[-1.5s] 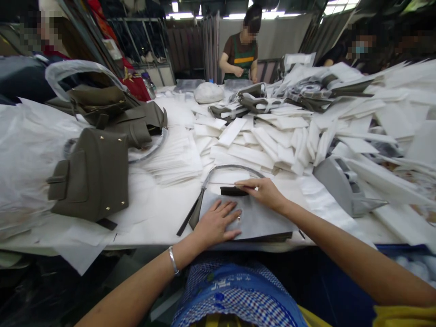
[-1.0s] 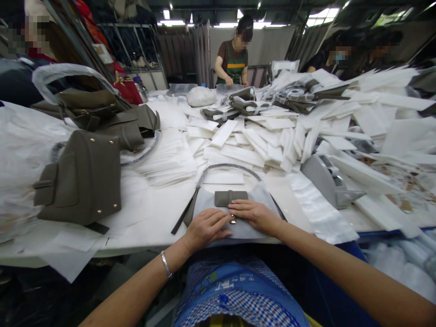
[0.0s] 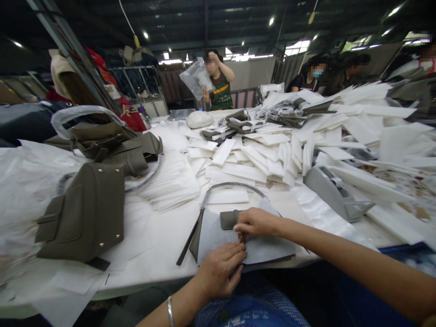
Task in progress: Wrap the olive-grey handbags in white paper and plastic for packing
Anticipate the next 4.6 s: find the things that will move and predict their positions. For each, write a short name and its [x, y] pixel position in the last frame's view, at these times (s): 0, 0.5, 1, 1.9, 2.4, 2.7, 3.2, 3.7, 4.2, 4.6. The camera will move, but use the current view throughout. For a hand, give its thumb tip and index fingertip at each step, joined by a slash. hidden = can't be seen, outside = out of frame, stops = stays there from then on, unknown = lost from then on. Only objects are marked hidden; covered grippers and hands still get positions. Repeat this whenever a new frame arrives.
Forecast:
white foam strip: [227, 195] [228, 197] [237, 236] hidden hidden [251, 237] stops
right hand: [236, 225]/[239, 226] [238, 197]/[233, 196] [261, 251]/[244, 242] [422, 275]/[407, 260] outside unknown

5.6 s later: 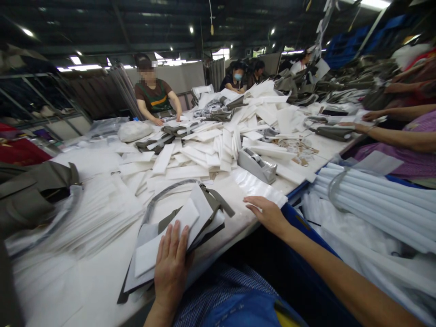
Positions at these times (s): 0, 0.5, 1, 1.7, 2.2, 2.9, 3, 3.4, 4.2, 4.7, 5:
olive-grey handbag with white paper cover: [176, 234] [172, 230] [167, 228] [178, 227] [180, 242] [178, 238] [179, 238] [174, 232] stops
white foam strip: [168, 237] [162, 236] [158, 231] [172, 230] [181, 248] [179, 244] [178, 243] [175, 233] stops
clear plastic strip: hidden hidden [217, 252] [217, 252] [217, 252] [217, 252] [217, 252] [209, 236] [211, 238] [214, 233] [215, 232]
left hand: [186, 246]/[187, 228] [182, 243]/[180, 224] [180, 238]/[174, 220] [185, 240]/[192, 223] [199, 254]/[203, 237] [197, 253]/[201, 236] [195, 252]/[200, 234] [190, 241]/[195, 225] [191, 242]/[201, 225] [201, 248]/[203, 225] [209, 230]/[205, 224]
right hand: [247, 205]/[242, 202] [247, 195]/[245, 196] [222, 218]/[225, 200] [219, 200]/[216, 200] [186, 204]/[194, 203] [192, 211]/[196, 209] [197, 215]/[200, 215] [211, 224]/[204, 229] [210, 233]/[205, 231] [216, 230]/[205, 229] [217, 231]/[206, 228]

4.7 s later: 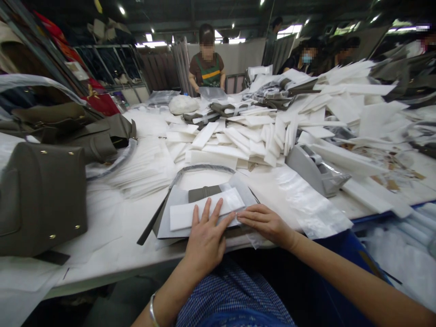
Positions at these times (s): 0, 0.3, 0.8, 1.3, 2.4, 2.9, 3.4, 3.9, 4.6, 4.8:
clear plastic strip: [248, 227] [249, 227] [248, 227] [250, 233] [250, 248] [241, 216] [237, 209] [236, 207] stops
left hand: [227, 235]/[236, 213] [241, 221]/[237, 214] [238, 222]/[242, 208] [239, 222]/[242, 210] [236, 222]/[242, 209] [236, 223]/[241, 212] [232, 224]/[236, 217] [235, 224]/[240, 213] stops
right hand: [251, 225]/[239, 218] [250, 226]/[240, 218] [232, 198]/[223, 192] [227, 192]/[223, 193] [265, 269]/[250, 266] [248, 218]/[241, 221] [234, 206]/[238, 205] [262, 185]/[258, 182] [347, 156]/[338, 164] [370, 169]/[359, 173]

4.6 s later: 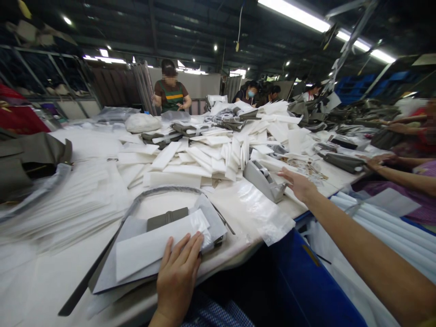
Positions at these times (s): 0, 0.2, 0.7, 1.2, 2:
clear plastic strip: [202, 229] [202, 228] [200, 228] [199, 229] [204, 238]
piece of clear tape: hidden [287, 186] [287, 196] [206, 231] hidden
right hand: [282, 168]/[277, 175] [295, 177]/[290, 181] [290, 198]/[290, 199] [211, 242]/[216, 241] [194, 240]/[195, 231]

